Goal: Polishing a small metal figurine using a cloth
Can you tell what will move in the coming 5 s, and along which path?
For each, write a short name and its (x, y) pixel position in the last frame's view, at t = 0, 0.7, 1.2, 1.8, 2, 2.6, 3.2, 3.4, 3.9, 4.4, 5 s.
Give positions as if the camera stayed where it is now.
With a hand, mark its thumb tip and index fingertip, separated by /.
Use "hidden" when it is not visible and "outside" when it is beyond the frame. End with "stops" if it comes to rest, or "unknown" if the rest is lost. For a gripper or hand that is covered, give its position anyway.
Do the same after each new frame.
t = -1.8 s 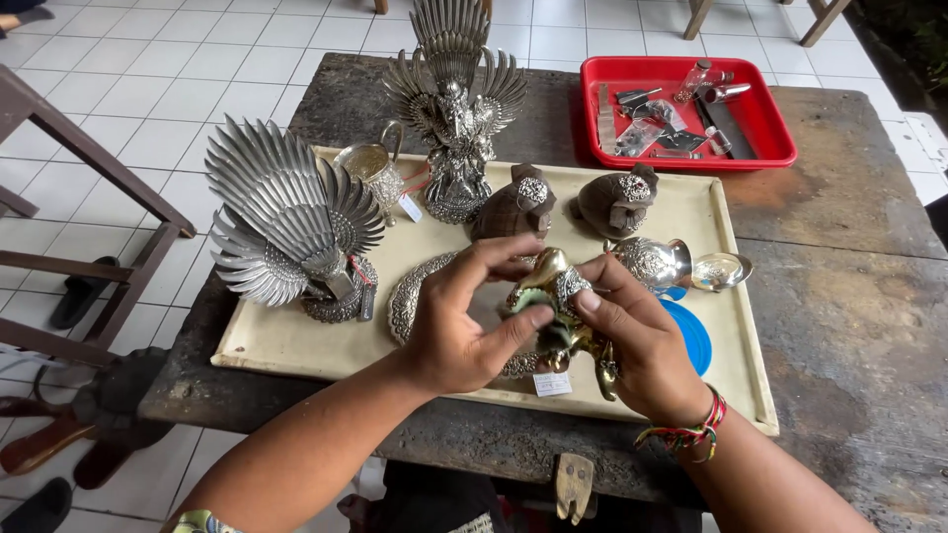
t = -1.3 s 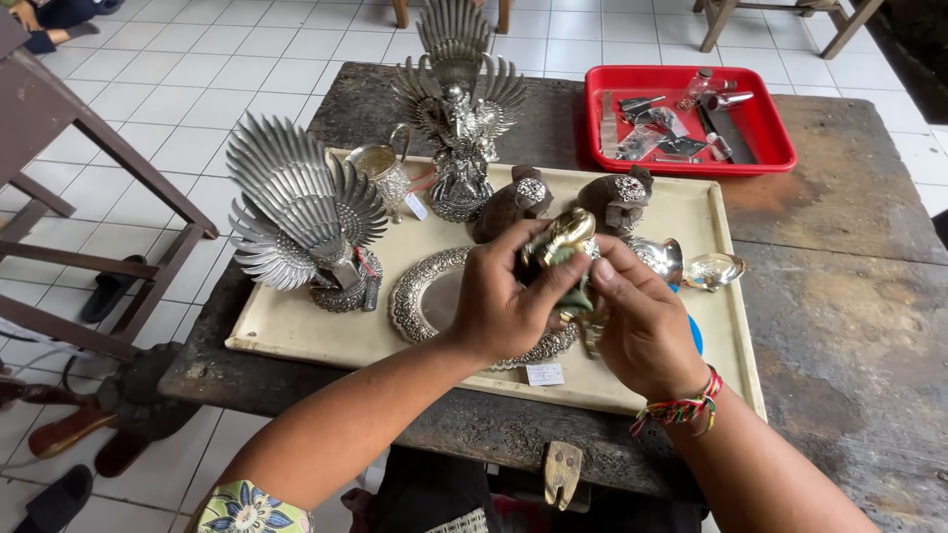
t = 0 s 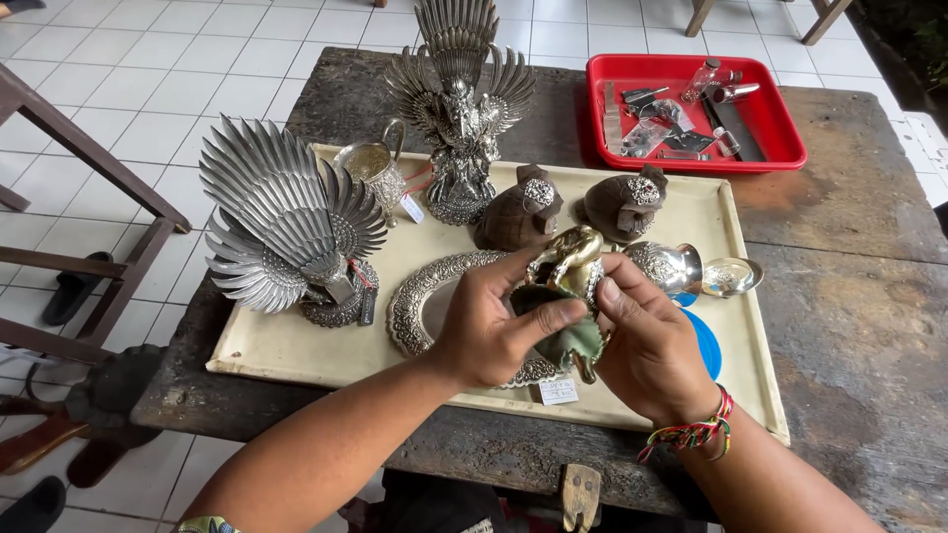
green polishing cloth: (564, 330) (576, 327) (561, 339) (557, 347) (551, 351) (555, 356) (535, 351) (536, 354) (563, 347) (570, 354) (572, 339)
left hand: (584, 291)/(586, 272) (579, 282)/(567, 273) (573, 295)/(557, 288) (583, 300)/(574, 300) (572, 310)/(567, 298) (578, 329)/(580, 305) (572, 306)/(578, 297) (566, 308)/(581, 292) (569, 320)/(586, 299) (575, 323)/(582, 286) (562, 307)/(585, 273)
right hand: (607, 282)/(578, 262) (584, 299)/(567, 281) (586, 308)/(575, 289) (592, 309)/(592, 289) (592, 307)/(597, 284) (608, 309)/(601, 284) (586, 310)/(590, 278) (581, 317)/(586, 285) (595, 299)/(594, 270) (603, 304)/(586, 278) (604, 313)/(603, 290)

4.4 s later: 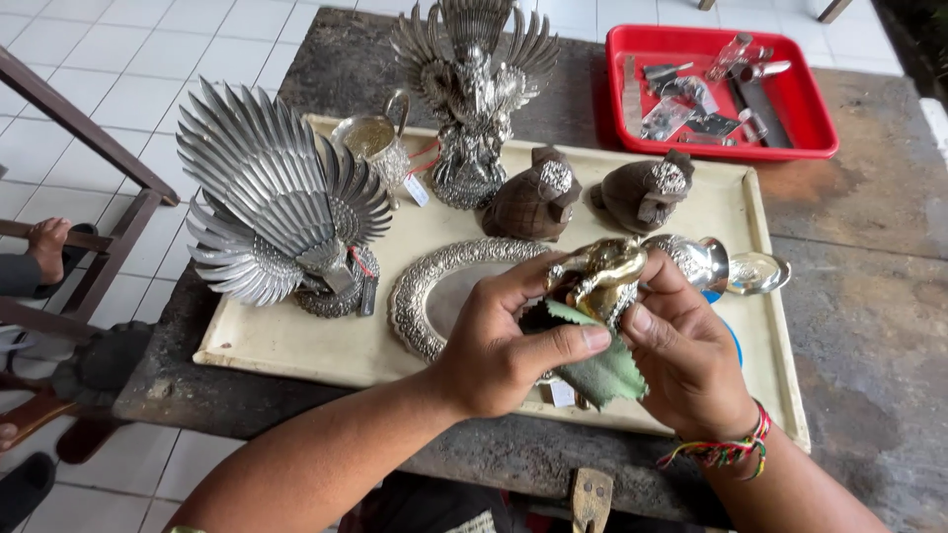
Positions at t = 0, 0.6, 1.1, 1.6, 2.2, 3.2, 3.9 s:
small gold metal figurine: (603, 281) (600, 281) (586, 279) (576, 276) (572, 272) (568, 291) (576, 296)
green polishing cloth: (597, 363) (601, 347) (595, 348) (608, 332) (582, 324) (578, 352) (587, 365)
left hand: (605, 330)/(611, 288) (593, 313)/(616, 274) (590, 312)/(604, 269) (590, 298)/(592, 263) (562, 306)/(579, 258) (556, 327)/(581, 276) (561, 341)/(588, 277)
right hand: (632, 306)/(612, 276) (633, 317)/(631, 291) (614, 321)/(616, 292) (643, 296)/(605, 282) (634, 313)/(594, 280) (582, 341)/(594, 300) (592, 342)/(608, 305)

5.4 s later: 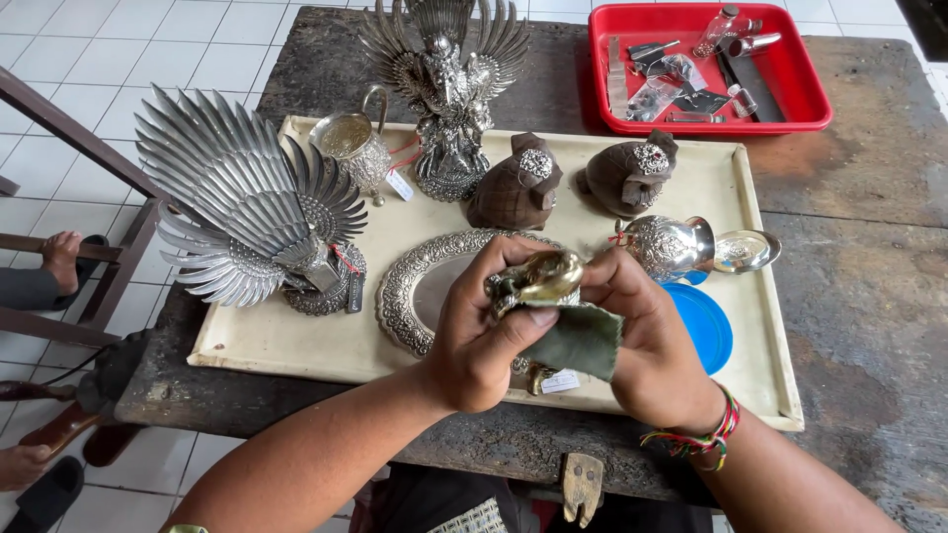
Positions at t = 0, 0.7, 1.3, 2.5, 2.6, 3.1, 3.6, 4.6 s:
small gold metal figurine: (545, 286) (575, 275) (562, 293) (584, 310) (586, 306) (582, 309) (584, 304) (576, 302)
green polishing cloth: (575, 339) (592, 350) (590, 372) (586, 370) (590, 364) (580, 368) (585, 361) (560, 349)
left hand: (548, 311)/(557, 270) (575, 315)/(581, 272) (576, 339)/(547, 296) (574, 350)/(575, 252) (579, 342)/(577, 241) (585, 357)/(571, 237) (586, 348)/(573, 233) (580, 338)/(574, 222)
right hand: (552, 344)/(578, 303) (603, 321)/(595, 289) (604, 333)/(577, 309) (626, 303)/(567, 286) (620, 279)/(557, 324) (596, 381)/(611, 276) (614, 271)/(555, 314) (581, 331)/(584, 272)

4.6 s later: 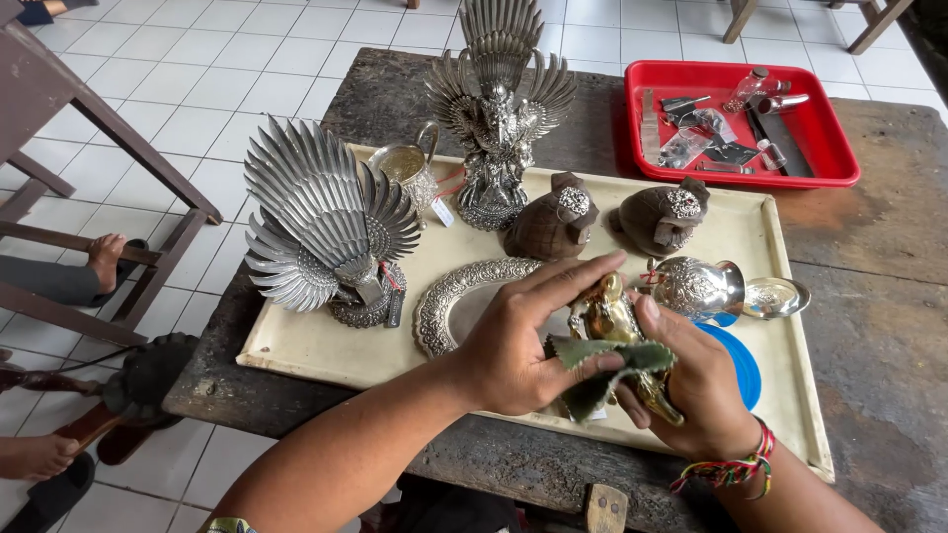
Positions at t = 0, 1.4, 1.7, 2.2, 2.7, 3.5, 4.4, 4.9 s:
small gold metal figurine: (615, 329) (617, 345) (627, 359) (639, 277) (631, 262) (643, 271) (639, 294) (648, 301)
green polishing cloth: (601, 370) (639, 395) (627, 365) (662, 339) (638, 308) (605, 328) (588, 318) (596, 331)
left hand: (620, 361)/(620, 253) (638, 387)/(625, 284) (610, 342)/(622, 275) (644, 294)/(660, 249) (652, 285)/(661, 301) (608, 301)/(642, 292) (609, 294)/(629, 277) (613, 312)/(625, 281)
right hand: (615, 358)/(623, 302) (645, 322)/(586, 307) (637, 312)/(583, 320) (652, 298)/(624, 297) (659, 290)/(624, 257) (644, 305)/(621, 268) (643, 329)/(629, 310) (653, 334)/(628, 313)

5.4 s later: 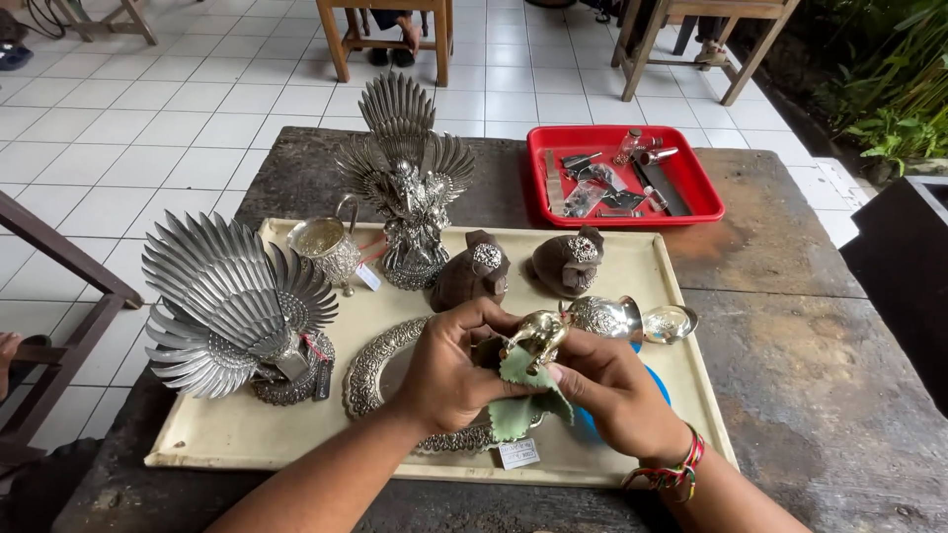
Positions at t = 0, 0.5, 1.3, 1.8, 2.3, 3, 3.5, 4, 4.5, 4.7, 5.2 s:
small gold metal figurine: (539, 341) (529, 345) (547, 328) (551, 352) (527, 351) (529, 336) (524, 362) (508, 378) (532, 394) stops
green polishing cloth: (523, 391) (517, 389) (541, 380) (519, 386) (544, 412) (542, 383) (548, 416) (557, 440) (530, 452) (554, 441) (521, 427)
left hand: (542, 387)/(526, 341) (533, 369)/(519, 335) (532, 357)/(547, 334) (510, 354)/(518, 326) (532, 386)/(511, 334) (527, 356)/(532, 341) (535, 390)/(539, 322) (544, 443)/(559, 338) (526, 429)/(545, 350) (544, 424)/(552, 339) (516, 417)/(535, 346)
right hand: (547, 373)/(509, 352) (545, 374)/(509, 351) (558, 348)/(541, 346) (569, 363)/(537, 371) (542, 377)/(505, 357) (545, 364)/(514, 361) (553, 394)/(537, 399) (540, 401)/(502, 402) (551, 379)/(511, 385) (564, 369)/(525, 357) (565, 346)/(520, 356)

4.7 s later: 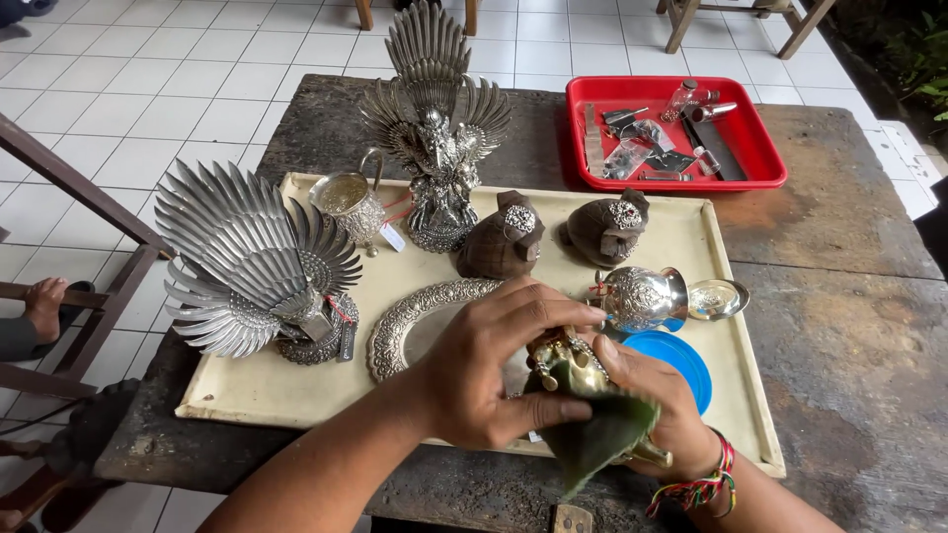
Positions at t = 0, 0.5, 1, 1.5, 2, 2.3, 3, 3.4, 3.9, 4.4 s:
small gold metal figurine: (575, 370) (573, 373) (547, 379) (530, 343) (523, 315) (502, 298) (539, 350) (525, 317) (542, 338) (551, 344)
green polishing cloth: (595, 429) (557, 410) (525, 374) (495, 376) (563, 366) (549, 345) (569, 346) (550, 351) (563, 340) (570, 350)
left hand: (585, 410)/(598, 318) (552, 400)/(576, 325) (515, 371)/(560, 340) (479, 359)/(499, 325) (539, 362)/(546, 349) (534, 338)/(536, 316) (570, 377)/(573, 297) (547, 328)/(564, 267) (560, 363)/(579, 288) (574, 379)/(595, 297)
right hand: (601, 347)/(557, 332) (601, 322)/(552, 331) (559, 349)/(525, 321) (578, 385)/(552, 323) (562, 367)/(596, 290) (550, 401)/(563, 382) (546, 378)/(557, 360) (526, 389)/(526, 335) (527, 391)/(534, 348) (535, 398)/(542, 354)

